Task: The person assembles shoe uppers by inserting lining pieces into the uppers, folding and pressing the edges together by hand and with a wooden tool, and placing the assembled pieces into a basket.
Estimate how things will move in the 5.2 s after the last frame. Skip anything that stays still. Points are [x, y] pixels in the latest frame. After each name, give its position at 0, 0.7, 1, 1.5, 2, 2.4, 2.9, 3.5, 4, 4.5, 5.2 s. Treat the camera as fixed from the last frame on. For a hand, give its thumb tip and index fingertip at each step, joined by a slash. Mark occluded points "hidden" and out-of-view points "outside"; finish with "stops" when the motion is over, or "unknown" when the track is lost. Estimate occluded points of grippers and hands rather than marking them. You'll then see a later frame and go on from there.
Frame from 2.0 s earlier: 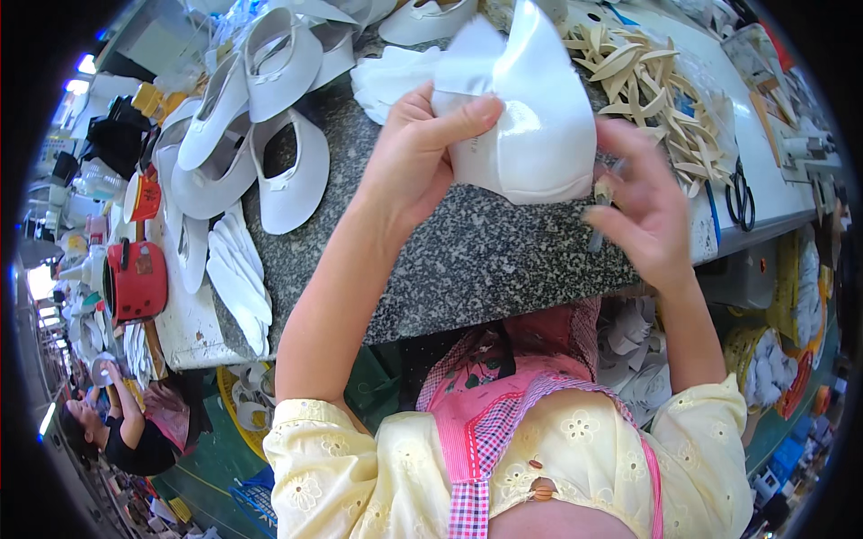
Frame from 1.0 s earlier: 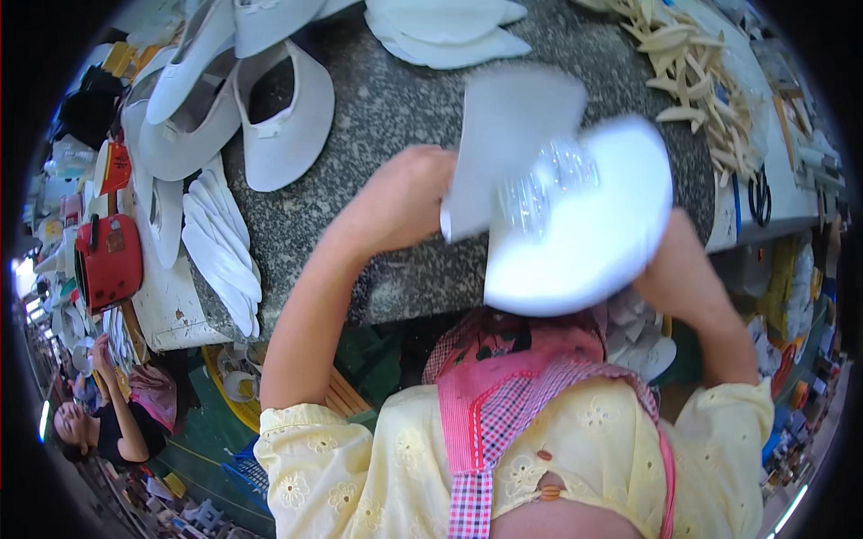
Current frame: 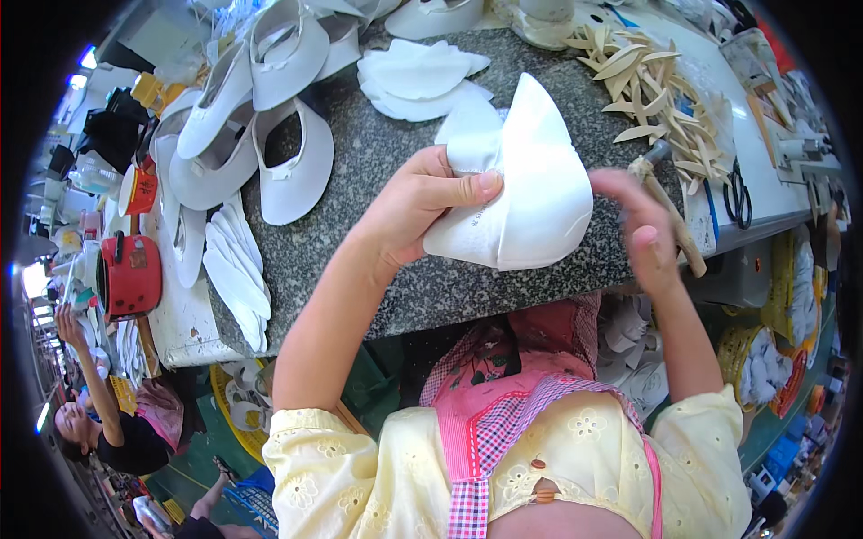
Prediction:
white shoe upper with sparkly bow: [519, 182] [514, 138] [441, 212] [444, 181] [457, 201] [460, 217] [453, 221] [468, 215] [485, 218] [488, 184] [485, 177]
beige crescent-shaped insert strip: [639, 133] [639, 133] [644, 136] [636, 111] [638, 71] [474, 243] [477, 250] [484, 237] [487, 228] [490, 219] [483, 213]
left hand: [495, 177]/[515, 164] [481, 158]/[491, 139] [422, 256]/[442, 238] [419, 238]/[428, 231] [426, 260]/[432, 241] [434, 271]/[446, 235] [438, 268]/[444, 240] [434, 278]/[458, 249] [448, 273]/[468, 227] [460, 261]/[473, 237] [468, 254]/[472, 238]
right hand: [651, 234]/[590, 184] [530, 243]/[526, 218] [657, 138]/[657, 126] [648, 139]/[648, 129] [640, 92]/[632, 83] [502, 230]/[488, 222] [494, 227]/[488, 226] [497, 226]/[490, 217] [496, 224]/[498, 215] [506, 208]/[493, 194] [497, 213]/[497, 199]

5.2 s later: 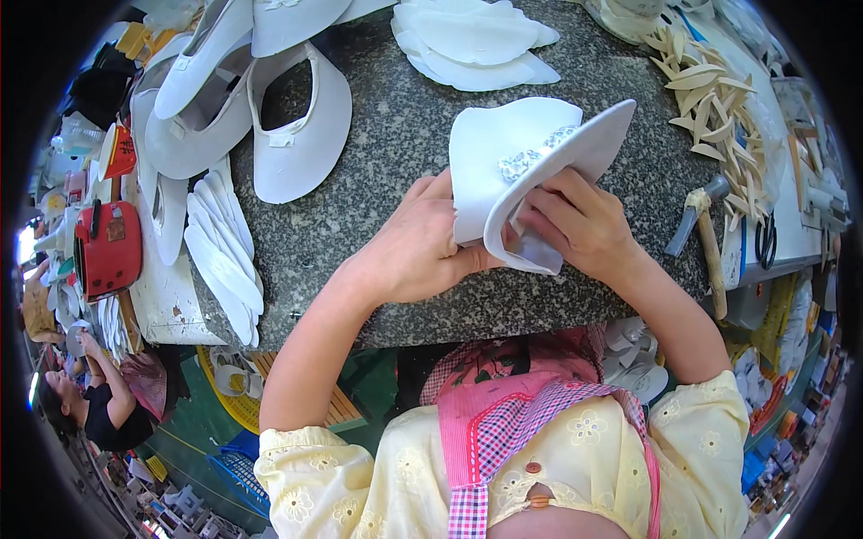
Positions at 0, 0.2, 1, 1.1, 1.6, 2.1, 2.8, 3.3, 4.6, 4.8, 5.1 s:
white shoe upper with sparkly bow: [529, 175] [518, 168] [576, 200] [584, 214] [597, 227] [576, 227] [573, 194] [596, 165] [563, 218] [551, 206] [583, 242]
left hand: [500, 265]/[505, 244] [494, 259]/[502, 239] [607, 318]/[605, 270] [607, 315]/[598, 262] [566, 309]/[562, 271] [516, 299]/[510, 282] [530, 291]/[518, 285] [560, 240]/[548, 218] [547, 281]/[547, 257] [557, 284]/[558, 256] [548, 295]/[553, 281]
right hand: [533, 216]/[537, 201] [557, 239]/[559, 209] [643, 266]/[599, 188] [640, 268]/[603, 195] [636, 263]/[585, 191] [597, 270]/[573, 204] [622, 232]/[599, 185] [621, 194]/[618, 158] [640, 219]/[608, 176] [612, 225]/[599, 181] [652, 280]/[617, 198]

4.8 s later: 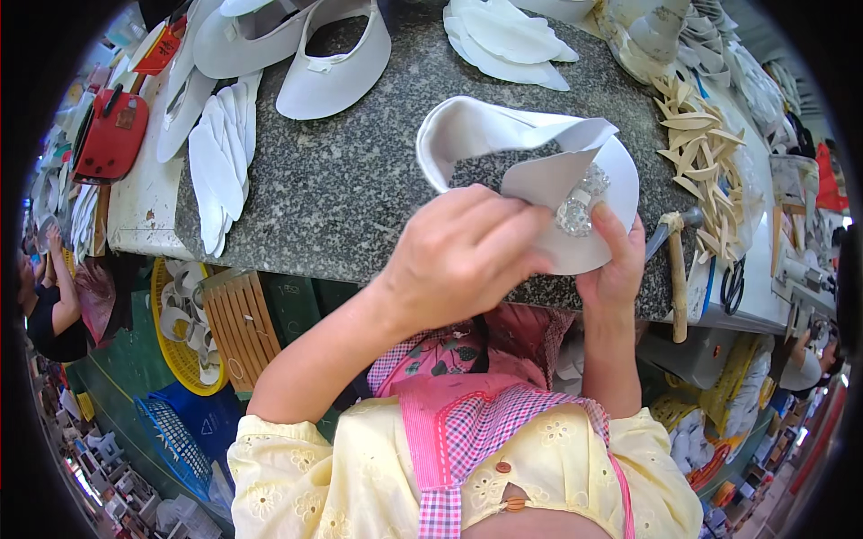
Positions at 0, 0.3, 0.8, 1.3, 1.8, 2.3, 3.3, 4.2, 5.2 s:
white shoe upper with sparkly bow: [542, 178] [565, 218] [547, 206] [543, 198] [538, 209] [545, 207] [567, 266] [532, 173] [602, 179]
left hand: [535, 248]/[542, 213] [523, 260]/[530, 249] [481, 265]/[514, 241] [513, 255]/[520, 240] [520, 263]/[519, 240] [568, 161]/[556, 182] [545, 264]/[543, 239] [471, 260]/[496, 237] [524, 243]/[541, 200]
right hand: [594, 209]/[589, 175] [625, 265]/[602, 190] [601, 242]/[568, 190] [583, 214]/[557, 182] [597, 203]/[575, 170] [593, 223]/[595, 178] [591, 301]/[606, 253] [549, 266]/[549, 249] [563, 242]/[559, 181]

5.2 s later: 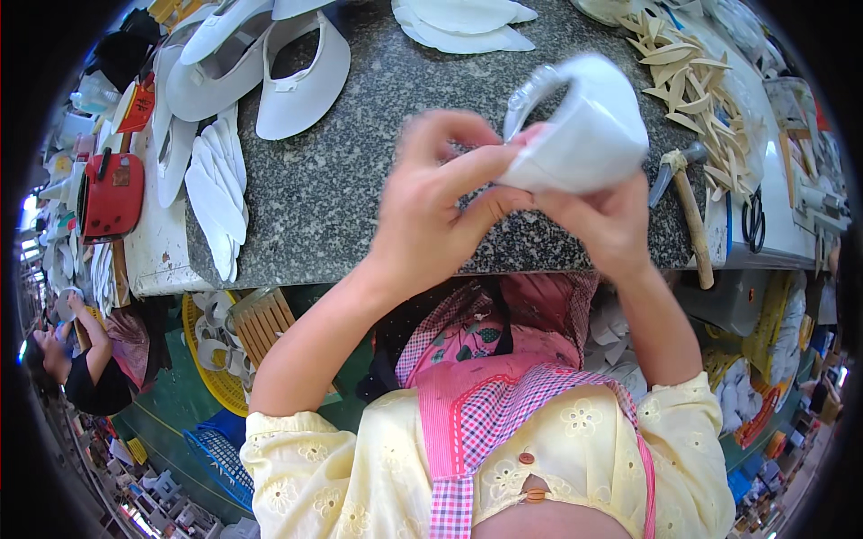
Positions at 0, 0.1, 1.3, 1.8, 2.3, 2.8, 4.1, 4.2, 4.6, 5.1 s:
white shoe upper with sparkly bow: [577, 128] [539, 88] [534, 93] [528, 108] [527, 103] [538, 111] [551, 149] [549, 138] [519, 190] [438, 111]
left hand: [512, 210]/[518, 163] [500, 193]/[514, 154] [508, 157]/[495, 156] [504, 150]/[489, 144] [496, 144]/[479, 151] [494, 175]/[495, 169] [479, 225]/[496, 197] [473, 227]/[493, 194] [454, 238]/[476, 207] [414, 212]/[422, 193]
right hand: [551, 202]/[536, 141] [512, 175]/[511, 128] [537, 198]/[533, 167] [532, 184]/[532, 166] [526, 183]/[525, 163] [521, 197]/[527, 182] [538, 218]/[537, 188] [517, 224]/[513, 176] [504, 219]/[496, 193] [498, 211]/[506, 202]

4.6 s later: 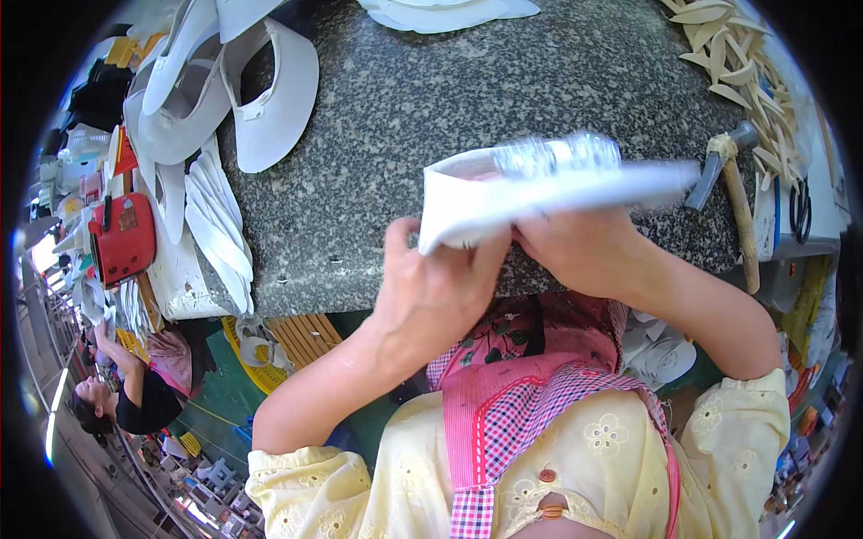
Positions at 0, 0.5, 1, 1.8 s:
white shoe upper with sparkly bow: [539, 189] [424, 111] [416, 233] [377, 214]
left hand: [468, 253]/[489, 217] [414, 239]/[418, 220] [423, 282]/[424, 256] [396, 244]/[398, 219]
right hand: [525, 223]/[513, 193] [515, 221]/[524, 208] [475, 268]/[460, 240] [473, 250]/[459, 240]

